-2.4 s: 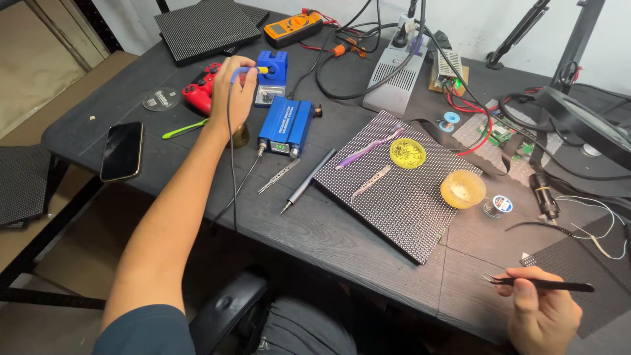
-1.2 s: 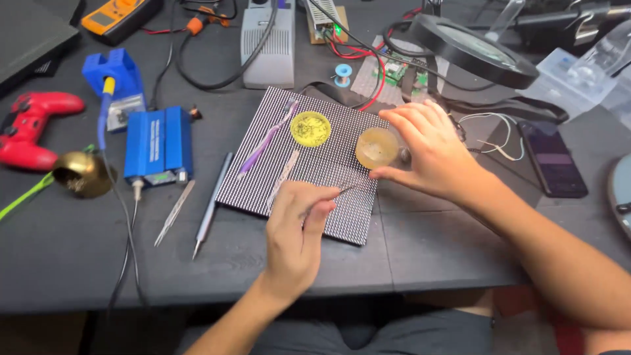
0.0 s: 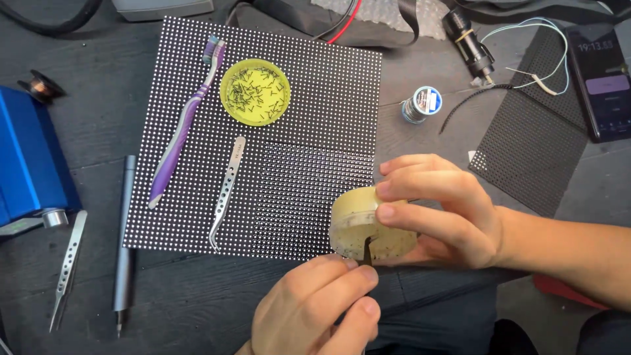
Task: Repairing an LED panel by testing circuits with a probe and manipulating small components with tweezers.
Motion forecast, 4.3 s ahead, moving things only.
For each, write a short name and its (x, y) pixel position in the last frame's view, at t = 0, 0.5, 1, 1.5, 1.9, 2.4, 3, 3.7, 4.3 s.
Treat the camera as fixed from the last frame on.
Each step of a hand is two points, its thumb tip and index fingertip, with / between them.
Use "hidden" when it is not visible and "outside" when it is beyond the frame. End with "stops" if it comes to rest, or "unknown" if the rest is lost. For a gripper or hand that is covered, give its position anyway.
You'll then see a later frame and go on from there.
black tweezers: (368, 258) (367, 257) (369, 256) (370, 257) (359, 299) (404, 270) (407, 259) (404, 247) (402, 242)
translucent orange plastic cup: (371, 225) (371, 223) (372, 224) (372, 224) (370, 175) (367, 126) stops
left hand: (371, 316)/(368, 302) (369, 305)/(372, 300) (369, 306)/(375, 299) (366, 301)/(371, 302) (355, 333)/(348, 333) (408, 300)/(422, 296) (408, 268)/(429, 264) (407, 257)/(424, 251) (407, 254)/(421, 248)
right hand: (386, 253)/(391, 207) (389, 258)/(390, 209) (390, 261)/(393, 211) (387, 259)/(391, 209) (362, 219)/(381, 138) (377, 162)/(394, 84) (428, 199)/(419, 194) (418, 199)/(409, 196) (411, 205)/(400, 197)

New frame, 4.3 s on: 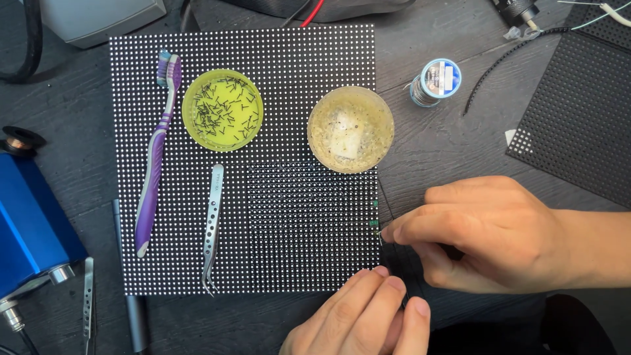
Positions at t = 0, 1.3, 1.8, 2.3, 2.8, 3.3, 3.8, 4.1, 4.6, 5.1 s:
black tweezers: (397, 288) (402, 292) (396, 277) (395, 275) (394, 275) (394, 274) (398, 285) (336, 278) (255, 199) (251, 199)
left hand: (406, 302)/(420, 301) (425, 341)/(428, 335) (411, 309)/(421, 310) (413, 307)/(418, 307) (416, 306)/(416, 305) (413, 306)/(417, 303) (423, 335)/(421, 326) (347, 348)/(360, 339) (200, 311)/(206, 305) outside
right hand: (411, 230)/(394, 227) (411, 186)/(414, 177) (414, 210)/(413, 210) (413, 216)/(411, 215) (414, 215)/(412, 214) (414, 215)/(412, 214) (416, 180)/(423, 179) (421, 111)/(446, 82) (413, 105)/(439, 85) (419, 183)/(430, 165)

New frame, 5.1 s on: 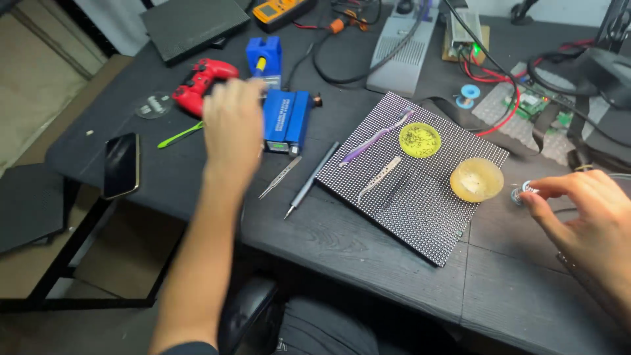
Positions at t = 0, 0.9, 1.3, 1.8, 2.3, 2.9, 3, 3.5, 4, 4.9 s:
blue and yellow soldering iron: (259, 69) (118, 150) (174, 141) (181, 138) (147, 156) (529, 266) (583, 300) outside (609, 335) (554, 305)
blue spool of solder wire: (525, 192) (525, 192) (525, 192) (525, 192) (525, 192) (525, 192) (525, 192) (538, 207) (534, 209) (465, 222)
left hand: (252, 99)/(263, 87) (58, 166)/(67, 163) (152, 141)/(172, 137) (160, 136)/(180, 134) (110, 166)/(127, 156) outside outside (549, 206)/(551, 202) (557, 227)/(570, 190) (497, 220)/(492, 216)
right hand: (523, 192)/(531, 188) (404, 225)/(407, 201) (221, 122)/(197, 110) (230, 120)/(199, 113) (244, 123)/(208, 89) (496, 280)/(514, 249) (558, 315)/(585, 287) outside outside/(604, 317) outside/(562, 307)

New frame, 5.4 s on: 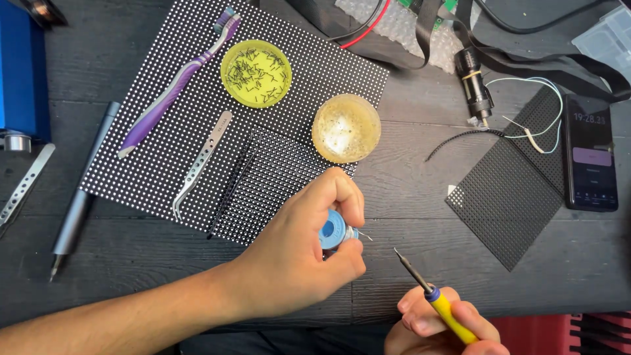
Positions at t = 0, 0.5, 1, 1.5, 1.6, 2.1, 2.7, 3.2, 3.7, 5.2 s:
blue spool of solder wire: (333, 230) (333, 241) (335, 247) (334, 248) (334, 248) (334, 247) (335, 247) (335, 248) (335, 248) (152, 47)
left hand: (354, 248)/(351, 223) (365, 246)/(352, 244) (366, 253)/(348, 254) (364, 253)/(349, 254) (364, 254)/(349, 254) (366, 253)/(347, 254) (364, 253)/(348, 253) (366, 255)/(349, 255) (364, 253)/(349, 254) (181, 70)/(154, 33)
right hand: outside/(463, 313) outside/(451, 311) outside/(453, 309) outside/(452, 309) outside/(452, 309) outside/(452, 307) outside/(452, 306) (486, 354)/(452, 305) (486, 353)/(452, 305) (458, 352)/(453, 317)

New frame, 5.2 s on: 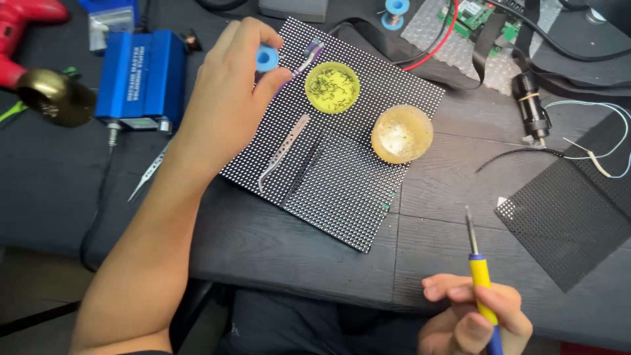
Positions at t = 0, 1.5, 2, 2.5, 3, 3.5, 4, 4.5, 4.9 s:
blue and yellow soldering iron: (483, 291) (460, 283) (430, 266) (418, 262) (406, 271) (404, 276) (405, 272) (408, 261) (403, 264)
black tweezers: (305, 169) (377, 156) (381, 153) (395, 173) (393, 177) (395, 180) (397, 184) stops
blue spool of solder wire: (265, 60) (257, 72) stops
left hand: (286, 73)/(275, 48) (395, 171)/(382, 148) (400, 157)/(393, 162) (404, 184)/(406, 169) (400, 188)/(405, 172) (402, 188)/(407, 173) (404, 190)/(408, 176) (404, 191)/(408, 180) (399, 192)/(402, 181)
right hand: (485, 321)/(485, 296) (475, 325)/(460, 300) (444, 305)/(422, 291) (422, 299)/(409, 286) (408, 304)/(392, 291) (401, 309)/(386, 293) (405, 304)/(391, 301) (409, 297)/(396, 286) (401, 296)/(393, 288)

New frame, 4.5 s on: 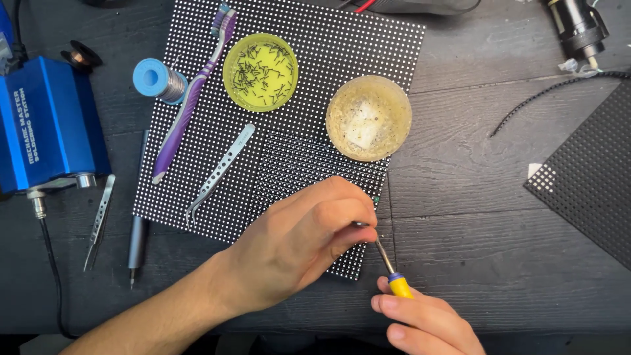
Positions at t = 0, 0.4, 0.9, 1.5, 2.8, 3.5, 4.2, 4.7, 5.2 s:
left hand: (370, 235)/(371, 221) (363, 237)/(360, 227) (364, 239)/(359, 228) (362, 237)/(362, 230) (360, 240)/(361, 233) (361, 240)/(364, 232) stops
right hand: outside/(394, 338) outside/(390, 341) outside/(388, 341) (408, 352)/(383, 319) outside/(383, 338) outside/(387, 337) outside/(386, 335) outside/(394, 345) outside/(390, 344)

